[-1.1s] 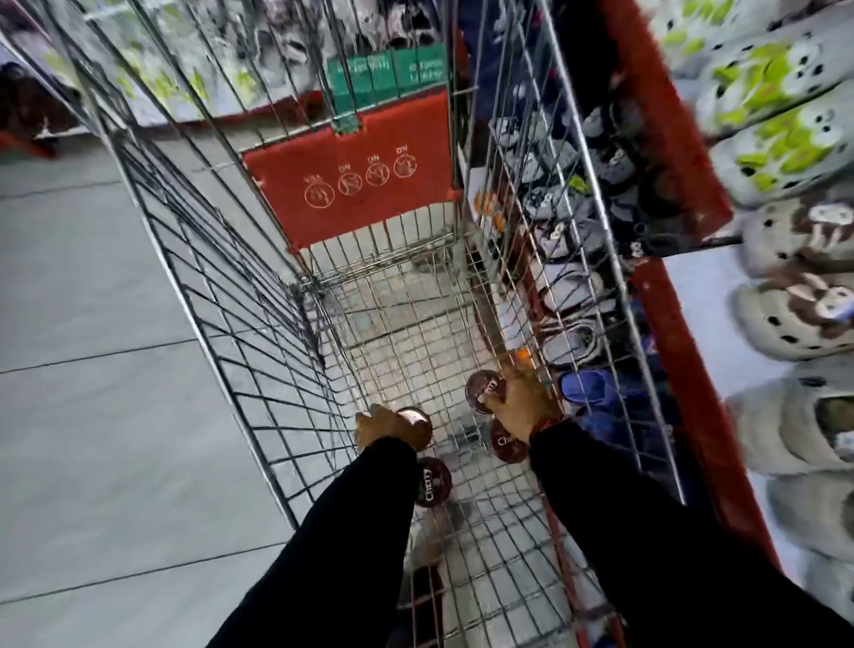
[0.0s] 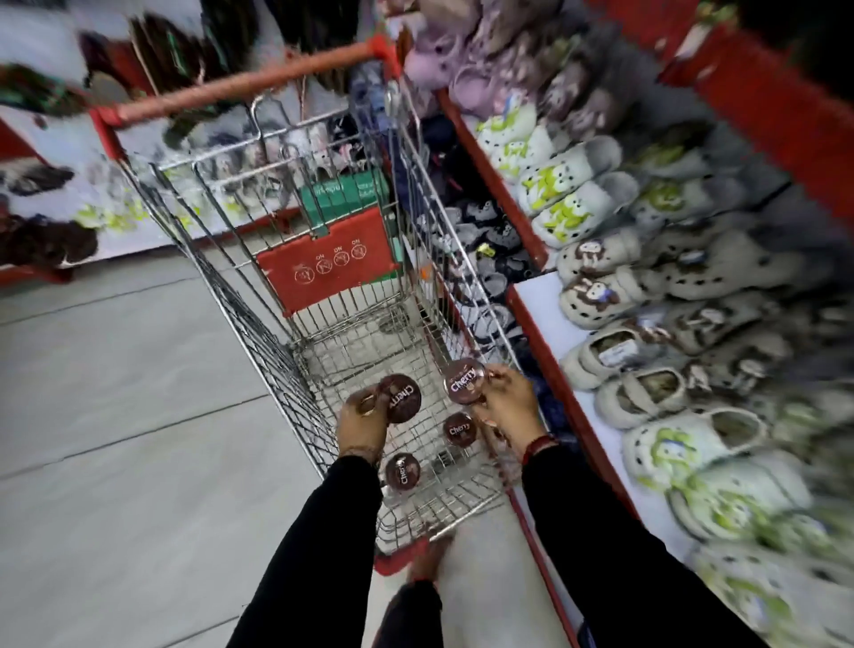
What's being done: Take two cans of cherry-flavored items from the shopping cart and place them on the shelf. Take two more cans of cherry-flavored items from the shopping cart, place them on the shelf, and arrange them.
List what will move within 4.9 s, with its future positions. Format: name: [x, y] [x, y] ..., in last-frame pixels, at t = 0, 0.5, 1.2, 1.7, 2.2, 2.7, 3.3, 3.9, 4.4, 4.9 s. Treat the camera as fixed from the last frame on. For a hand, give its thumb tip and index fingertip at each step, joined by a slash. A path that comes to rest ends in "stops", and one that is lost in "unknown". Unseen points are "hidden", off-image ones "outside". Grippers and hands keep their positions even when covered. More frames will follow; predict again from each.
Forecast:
round maroon Cherry tin: [398, 398] [581, 344] outside outside outside outside stops
round maroon Cherry tin: [464, 381] [712, 356] outside outside outside outside stops
left hand: [388, 398]/[381, 395] [564, 349]/[551, 330] outside outside unknown
right hand: [481, 386]/[487, 371] [818, 417]/[812, 378] unknown

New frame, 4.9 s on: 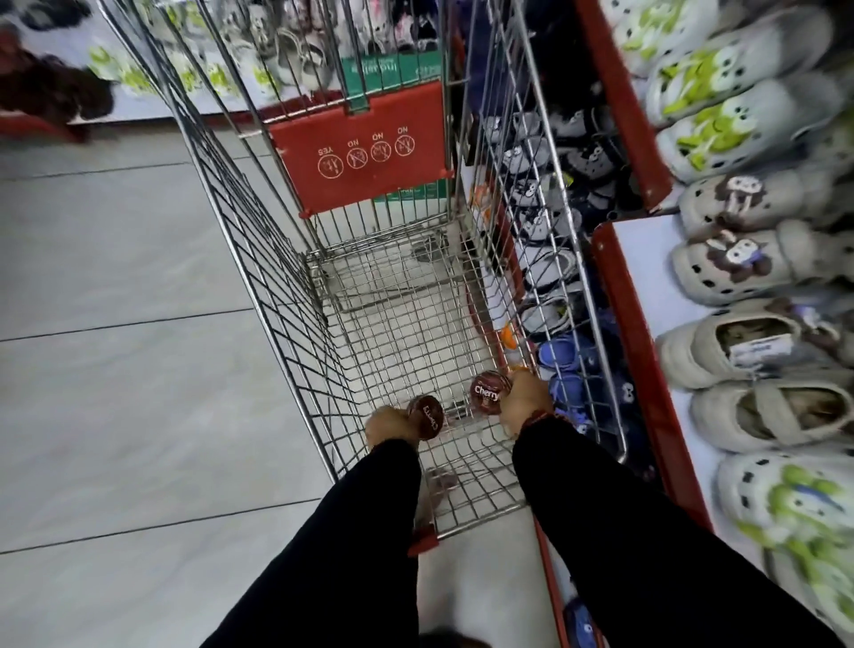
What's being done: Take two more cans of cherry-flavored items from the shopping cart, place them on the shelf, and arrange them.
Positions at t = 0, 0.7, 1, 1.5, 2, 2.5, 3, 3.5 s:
round maroon Cherry tin: [424, 415] [574, 398] outside hidden hidden hidden hidden hidden
round maroon Cherry tin: [490, 391] [793, 465] hidden hidden hidden hidden hidden hidden
left hand: [418, 410]/[410, 425] [552, 402]/[547, 405] outside unknown
right hand: [511, 393]/[513, 382] [793, 461]/[783, 419] unknown

